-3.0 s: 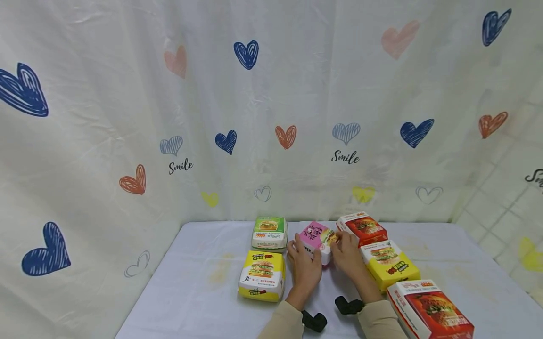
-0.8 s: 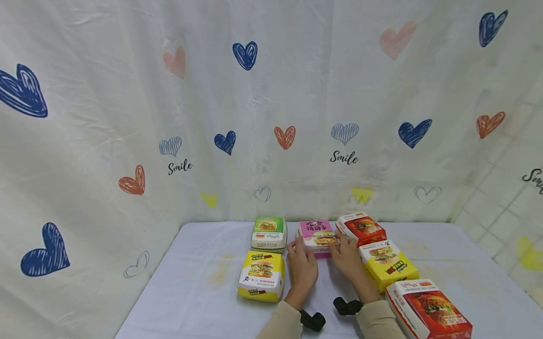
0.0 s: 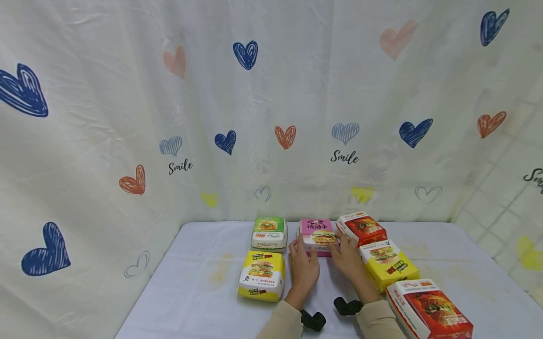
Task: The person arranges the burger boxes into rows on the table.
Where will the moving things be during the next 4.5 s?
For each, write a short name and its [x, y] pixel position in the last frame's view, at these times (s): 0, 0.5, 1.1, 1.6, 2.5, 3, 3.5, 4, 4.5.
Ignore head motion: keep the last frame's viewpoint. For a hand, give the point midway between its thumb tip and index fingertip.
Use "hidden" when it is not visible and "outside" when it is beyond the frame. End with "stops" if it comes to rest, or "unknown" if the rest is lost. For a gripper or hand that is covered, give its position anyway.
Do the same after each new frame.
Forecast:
red and white burger box: [429, 310] [429, 310] [429, 310] [429, 310] [403, 324] [364, 316] [339, 295] [328, 284] [327, 282]
left hand: [315, 241] [315, 240] [361, 260] [404, 301] [389, 315] [355, 309] [333, 294] [326, 283] [323, 282]
right hand: [341, 240] [344, 236] [398, 227] [436, 280] [422, 310] [383, 300] [356, 279] [345, 270] [346, 271]

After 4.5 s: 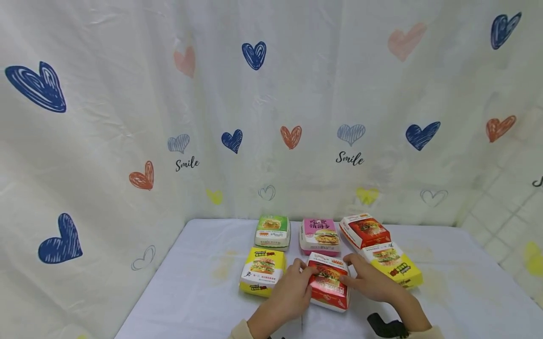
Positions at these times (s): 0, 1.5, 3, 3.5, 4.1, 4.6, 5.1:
left hand: [324, 281] [335, 285] [332, 284] [327, 281] [325, 282] [325, 282] [329, 283]

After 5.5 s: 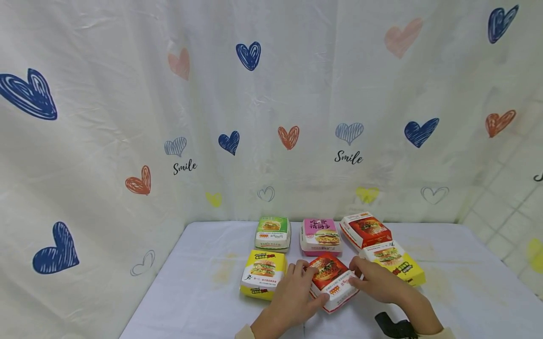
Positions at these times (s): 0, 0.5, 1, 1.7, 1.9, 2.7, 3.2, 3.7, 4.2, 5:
left hand: [332, 285] [334, 285] [332, 284] [331, 283] [330, 283] [328, 281] [328, 280] [331, 277] [359, 263] [409, 280]
right hand: [356, 279] [354, 279] [354, 281] [351, 281] [352, 281] [351, 282] [356, 275] [396, 248] [413, 248] [420, 257]

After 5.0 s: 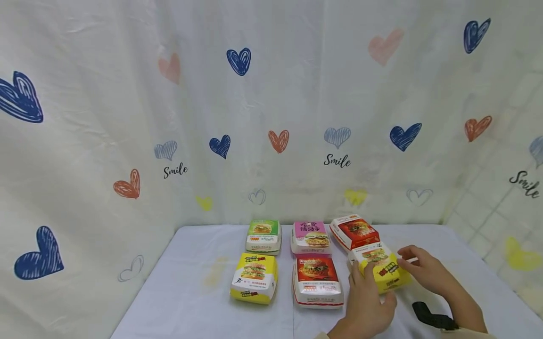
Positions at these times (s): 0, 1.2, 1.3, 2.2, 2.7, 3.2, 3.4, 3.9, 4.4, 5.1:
yellow and white burger box: [379, 266] [383, 278] stops
left hand: [395, 279] [391, 290] [391, 289] [390, 293] [393, 294] [393, 296] [393, 294] [392, 290] [389, 289] [388, 288]
right hand: [406, 256] [405, 261] [405, 262] [409, 268] [410, 269] [412, 270] [414, 272] [417, 275] [417, 277] [409, 269]

